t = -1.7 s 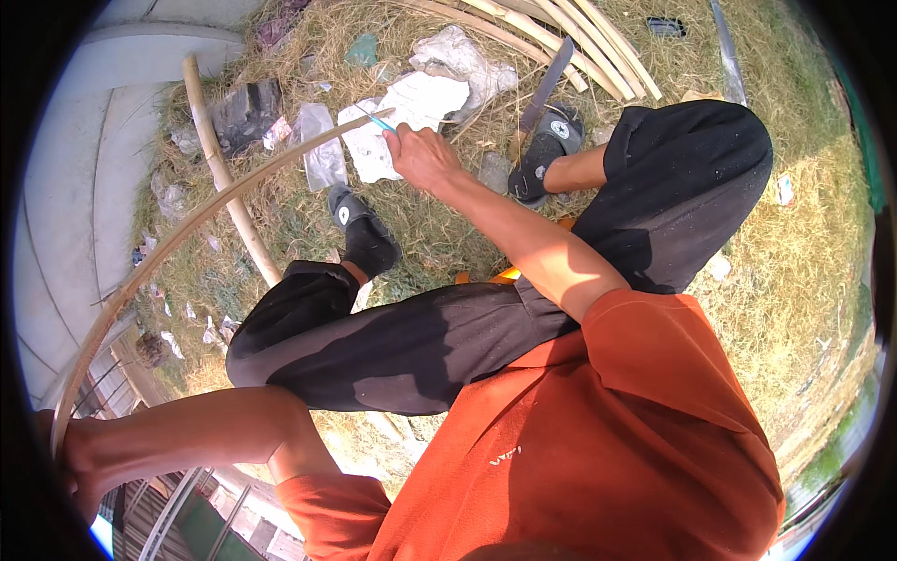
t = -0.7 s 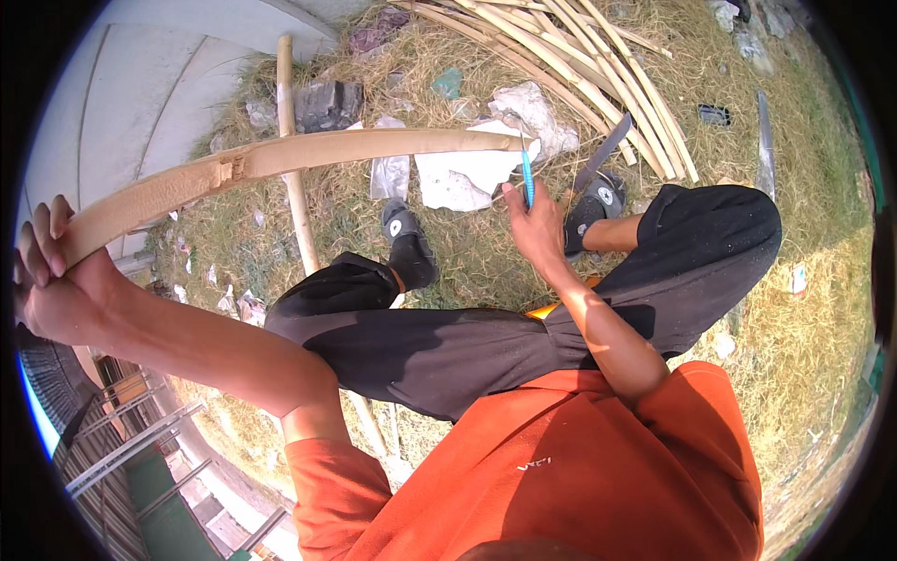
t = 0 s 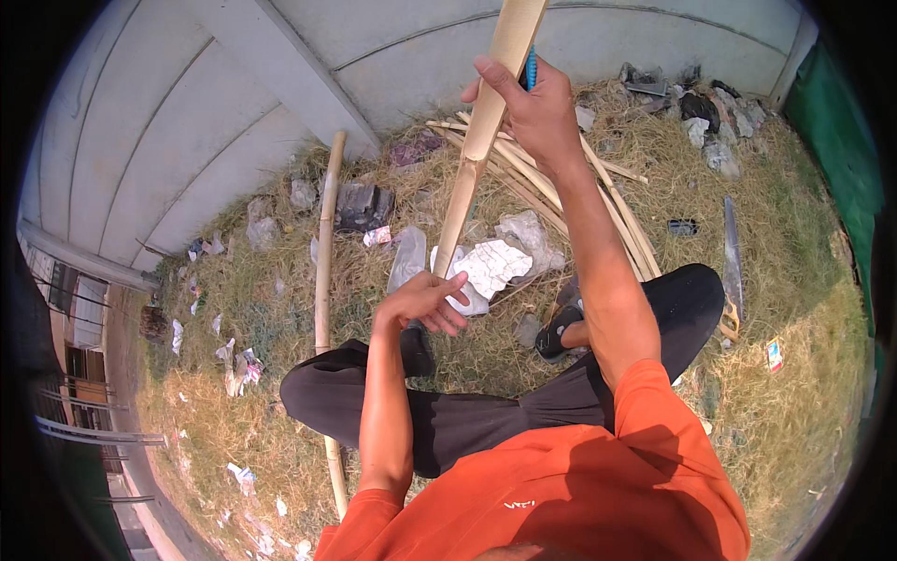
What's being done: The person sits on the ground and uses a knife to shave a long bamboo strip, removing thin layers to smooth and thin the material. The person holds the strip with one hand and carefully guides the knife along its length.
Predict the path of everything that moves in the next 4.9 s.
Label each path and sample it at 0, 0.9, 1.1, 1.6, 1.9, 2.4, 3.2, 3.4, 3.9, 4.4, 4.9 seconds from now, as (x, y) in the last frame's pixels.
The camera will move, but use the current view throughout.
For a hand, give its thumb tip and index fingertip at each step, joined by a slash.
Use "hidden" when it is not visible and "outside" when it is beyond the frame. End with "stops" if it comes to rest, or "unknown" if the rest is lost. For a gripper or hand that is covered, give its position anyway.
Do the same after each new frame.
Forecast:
long flat bamboo strip: (485, 119) (314, 208) (362, 239) (379, 236) (384, 254) (381, 263) (391, 267) (395, 267) (403, 274) (382, 262) (386, 251)
blue-handled knife: (530, 67) (458, 216) (478, 258) (469, 280) (437, 266) (435, 272) (440, 280) (510, 316) (446, 291) (523, 309) (457, 264)
left hand: (450, 266)/(454, 285) (177, 192)/(234, 149) (207, 211)/(268, 194) (218, 238)/(289, 210) (218, 280)/(289, 246) (213, 298)/(278, 268) (235, 309)/(300, 281) (244, 310)/(308, 275) (258, 340)/(319, 310) (226, 292)/(304, 272) (219, 278)/(297, 251)
right hand: (477, 67)/(476, 84) (440, 242)/(451, 231) (482, 276)/(469, 285) (480, 294)/(476, 312) (449, 279)/(453, 297) (447, 288)/(453, 303) (453, 295)/(464, 313) (517, 315)/(525, 327) (457, 305)/(462, 319) (507, 303)/(513, 312) (465, 273)/(470, 294)

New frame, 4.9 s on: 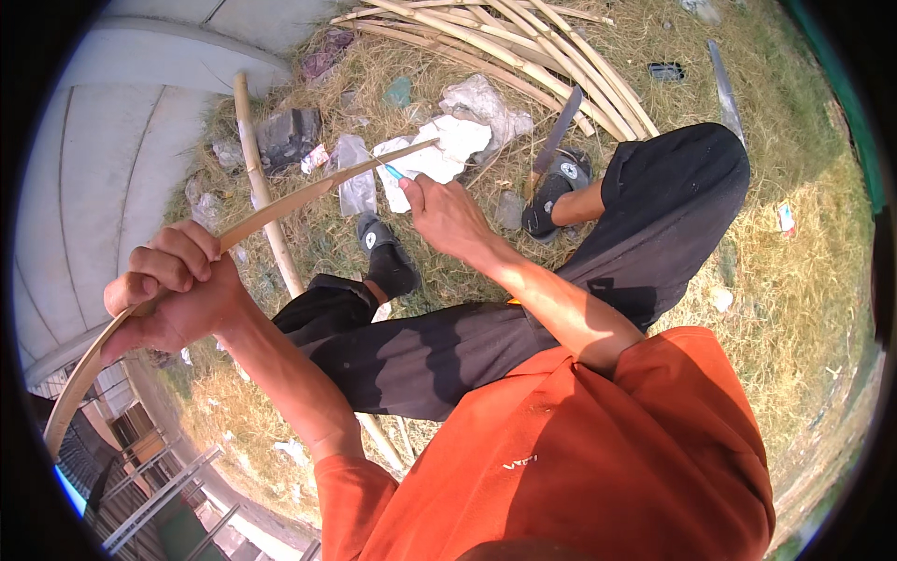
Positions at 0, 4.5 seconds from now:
blue-handled knife: (392, 171) (425, 152)
right hand: (405, 180)/(422, 201) (436, 162)/(447, 184)

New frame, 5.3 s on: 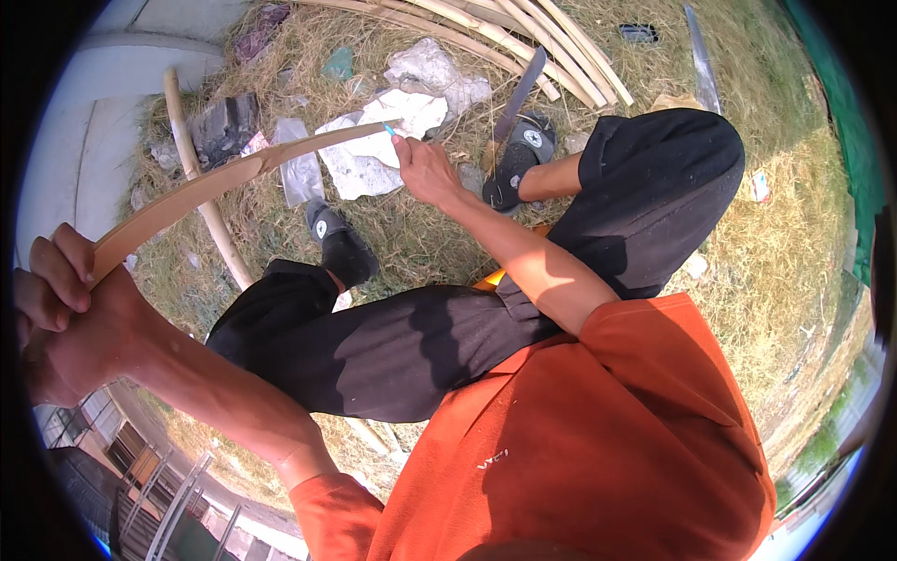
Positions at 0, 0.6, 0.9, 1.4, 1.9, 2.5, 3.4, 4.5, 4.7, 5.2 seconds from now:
long flat bamboo strip: (203, 187) (183, 198) (181, 219) (190, 221) (210, 210) (208, 204) (103, 282) (132, 269) (145, 261) (146, 259)
blue-handled knife: (390, 130) (419, 132) (346, 152) (376, 158) (396, 147) (400, 140) (321, 166) (349, 157) (352, 163) (376, 147)
right hand: (403, 138)/(415, 159) (421, 137)/(433, 153) (366, 164)/(381, 184) (382, 169)/(397, 192) (398, 155)/(407, 178) (407, 148)/(414, 169) (339, 178)/(362, 204) (370, 165)/(383, 184) (372, 170)/(387, 190) (385, 152)/(401, 172)

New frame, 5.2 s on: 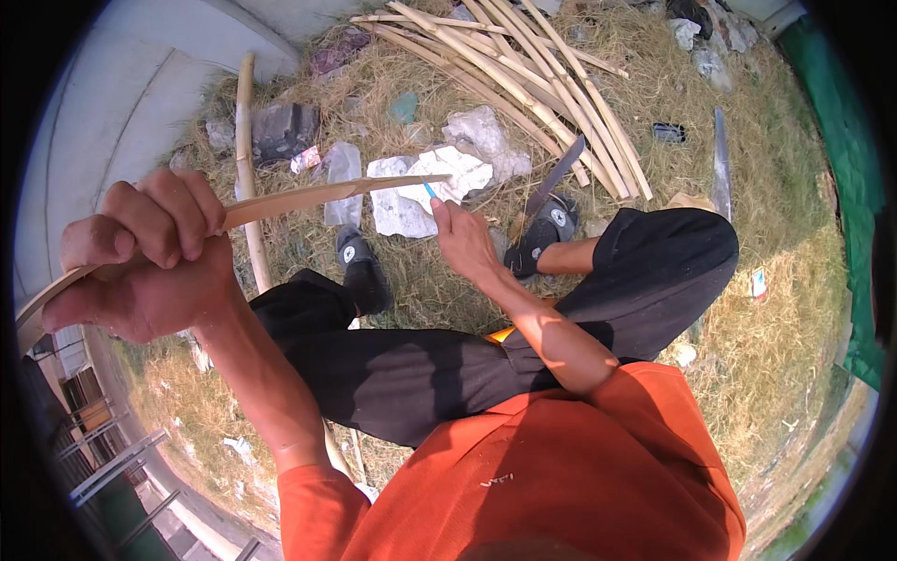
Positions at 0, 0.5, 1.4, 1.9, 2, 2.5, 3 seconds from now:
long flat bamboo strip: (264, 206) (284, 194) (292, 239) (302, 273) (300, 280) (298, 276) (304, 264)
blue-handled knife: (430, 192) (455, 187) (412, 220) (397, 237) (425, 218) (427, 213) (432, 199)
left hand: (57, 336)/(123, 261) (60, 339)/(120, 269) (127, 460)/(148, 358) (177, 491)/(181, 412) (181, 492)/(188, 414) (164, 475)/(179, 406) (142, 452)/(170, 391)
right hand: (438, 198)/(445, 219) (457, 193)/(460, 212) (421, 236)/(428, 252) (408, 248)/(417, 252) (428, 236)/(436, 248) (428, 228)/(435, 242) (434, 210)/(438, 229)

